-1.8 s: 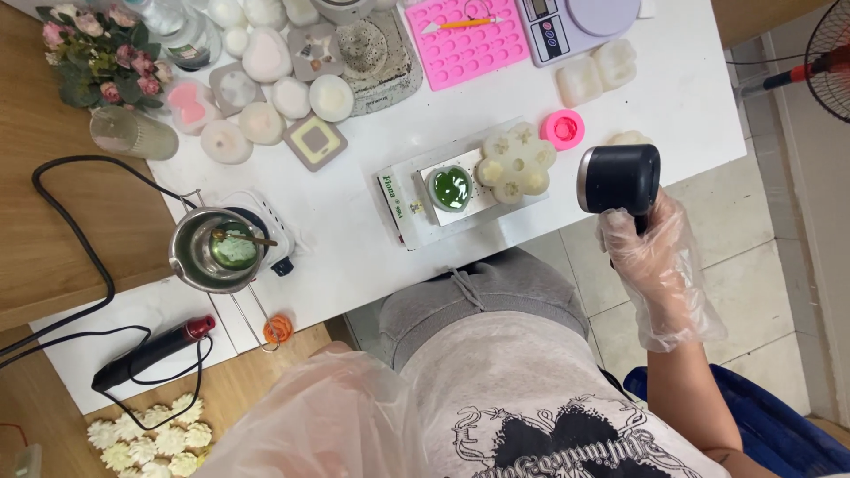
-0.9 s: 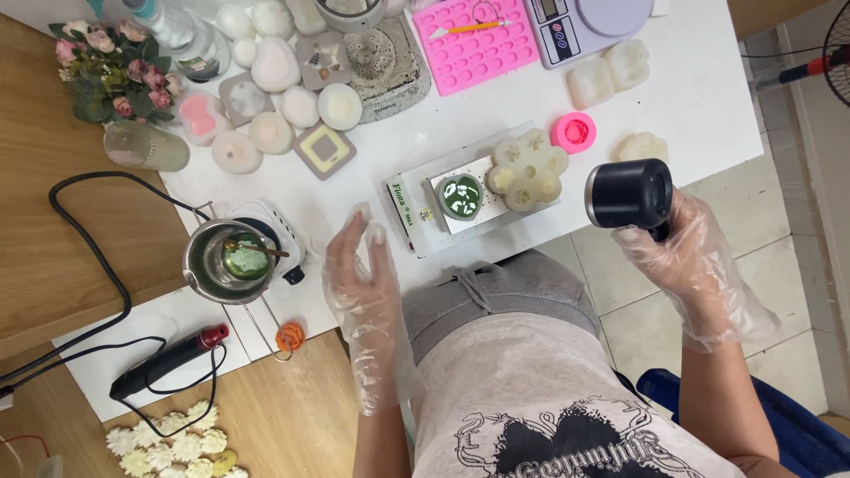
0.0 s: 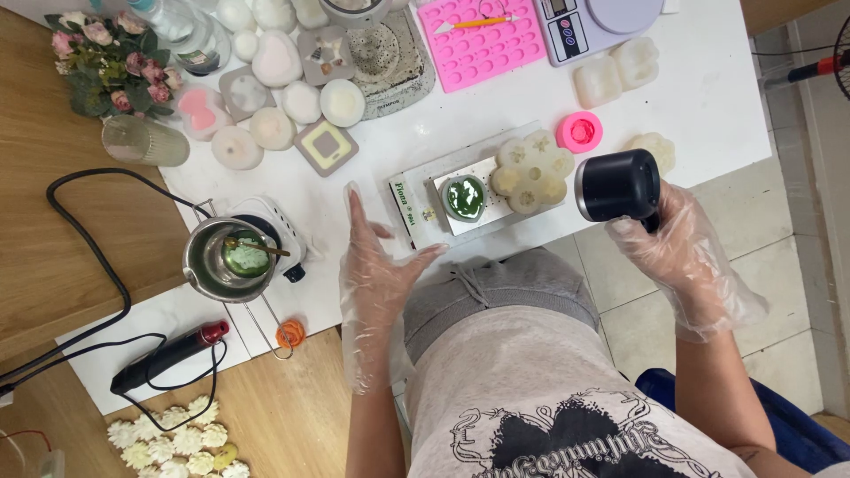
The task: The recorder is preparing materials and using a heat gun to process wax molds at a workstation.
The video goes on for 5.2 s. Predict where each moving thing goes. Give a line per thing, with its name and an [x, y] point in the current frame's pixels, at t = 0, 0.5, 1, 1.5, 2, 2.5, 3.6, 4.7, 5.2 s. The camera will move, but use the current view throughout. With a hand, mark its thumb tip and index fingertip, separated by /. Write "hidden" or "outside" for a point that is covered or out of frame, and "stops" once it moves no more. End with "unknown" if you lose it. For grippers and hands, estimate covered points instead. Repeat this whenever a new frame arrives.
dark navy handheld fan: [622, 189] [634, 180] [639, 175] [627, 174] [609, 168] [596, 168] [580, 169] stops
left hand: [446, 254]/[348, 188] [483, 256]/[416, 174] [493, 247]/[427, 164] stops
right hand: [601, 219]/[607, 206] [636, 204]/[622, 213] [650, 194]/[619, 205] [645, 187]/[608, 204] [625, 180]/[595, 201] [602, 169]/[584, 200] [586, 172]/[573, 204] stops

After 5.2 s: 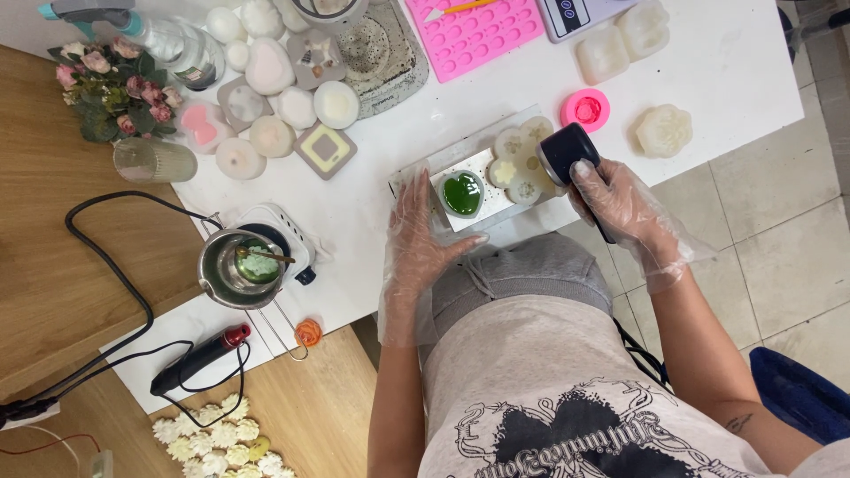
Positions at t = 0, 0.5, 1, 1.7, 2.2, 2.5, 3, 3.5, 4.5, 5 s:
dark navy handheld fan: [572, 161] [572, 161] [574, 160] [577, 161] [573, 162] [579, 161] [591, 158] [592, 149] [610, 166] [601, 172]
right hand: [574, 166]/[571, 194] [573, 166]/[570, 195] [576, 166]/[572, 197] [579, 166]/[580, 199] [577, 169]/[577, 201] [580, 170]/[578, 200] [597, 165]/[591, 195] [606, 150]/[594, 180] [620, 173]/[598, 203] [611, 177]/[593, 206]

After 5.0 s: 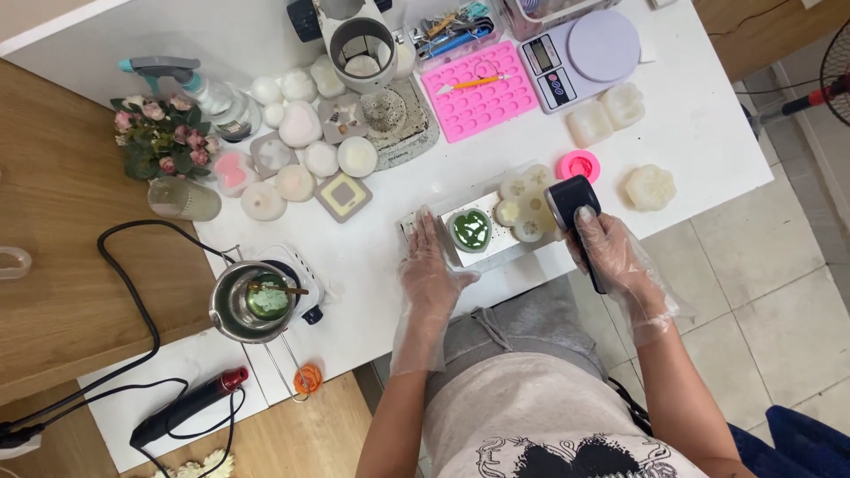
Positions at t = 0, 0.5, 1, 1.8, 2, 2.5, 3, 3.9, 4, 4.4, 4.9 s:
dark navy handheld fan: [575, 207] [567, 203] [554, 200] [547, 198] stops
right hand: [584, 208]/[572, 241] [572, 205]/[566, 242] [558, 200]/[557, 238] [551, 198]/[553, 239] stops

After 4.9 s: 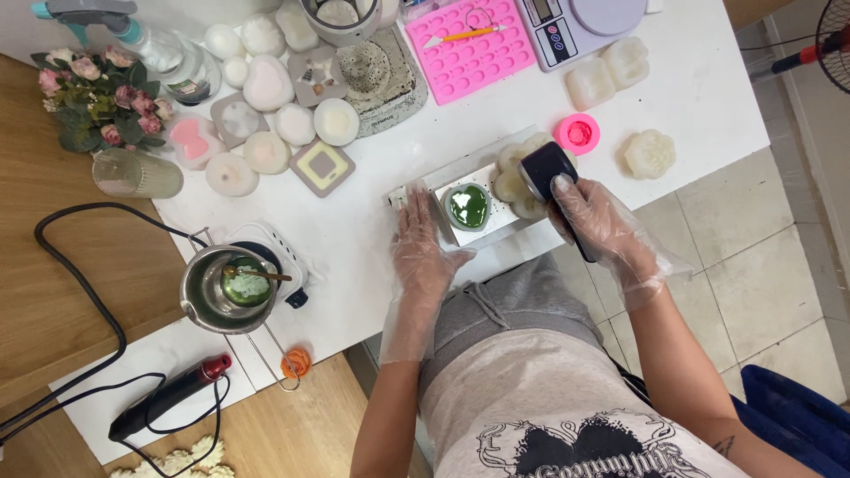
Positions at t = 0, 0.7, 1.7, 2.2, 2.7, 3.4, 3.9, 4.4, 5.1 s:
left hand: [474, 258]/[420, 188] [473, 257]/[418, 187] [475, 255]/[421, 183] [473, 251]/[420, 178] [474, 251]/[419, 177] [474, 250]/[419, 175] [462, 241]/[396, 174] [294, 248]/[311, 232] [354, 368]/[327, 362]

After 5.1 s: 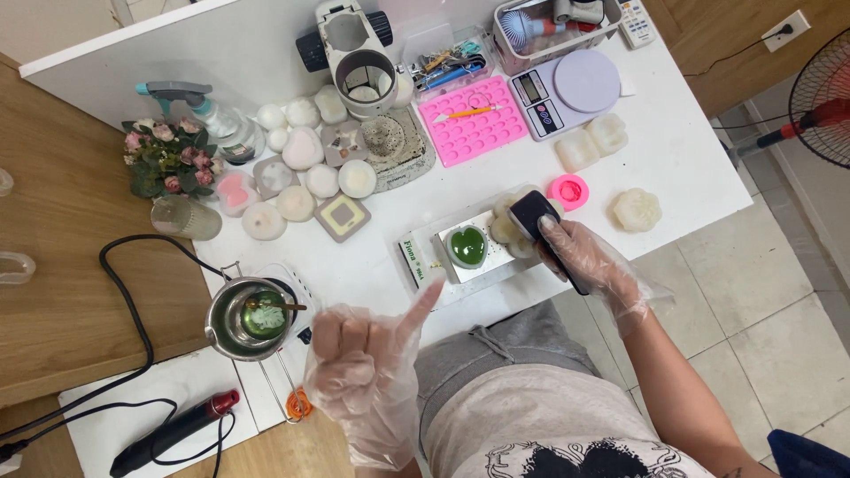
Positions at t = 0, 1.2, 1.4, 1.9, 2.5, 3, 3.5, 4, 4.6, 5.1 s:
left hand: [357, 364]/[334, 366] [353, 254]/[343, 271] [358, 255]/[351, 267] [366, 290]/[349, 279] [331, 457]/[327, 444] [308, 328]/[327, 344] [345, 291]/[305, 248] [375, 309]/[287, 233] [356, 313]/[280, 240] [351, 323]/[278, 242]

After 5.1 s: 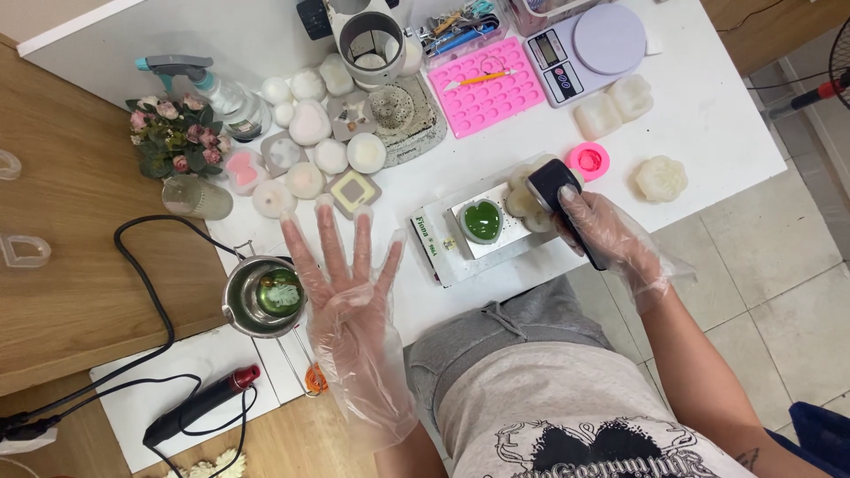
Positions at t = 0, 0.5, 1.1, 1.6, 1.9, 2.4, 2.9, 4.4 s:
left hand: [361, 303]/[285, 220] [253, 307]/[309, 209] [460, 264]/[380, 214] [506, 271]/[442, 196] [503, 264]/[452, 197] [502, 259]/[453, 195] [498, 252]/[456, 193] [497, 252]/[457, 193]

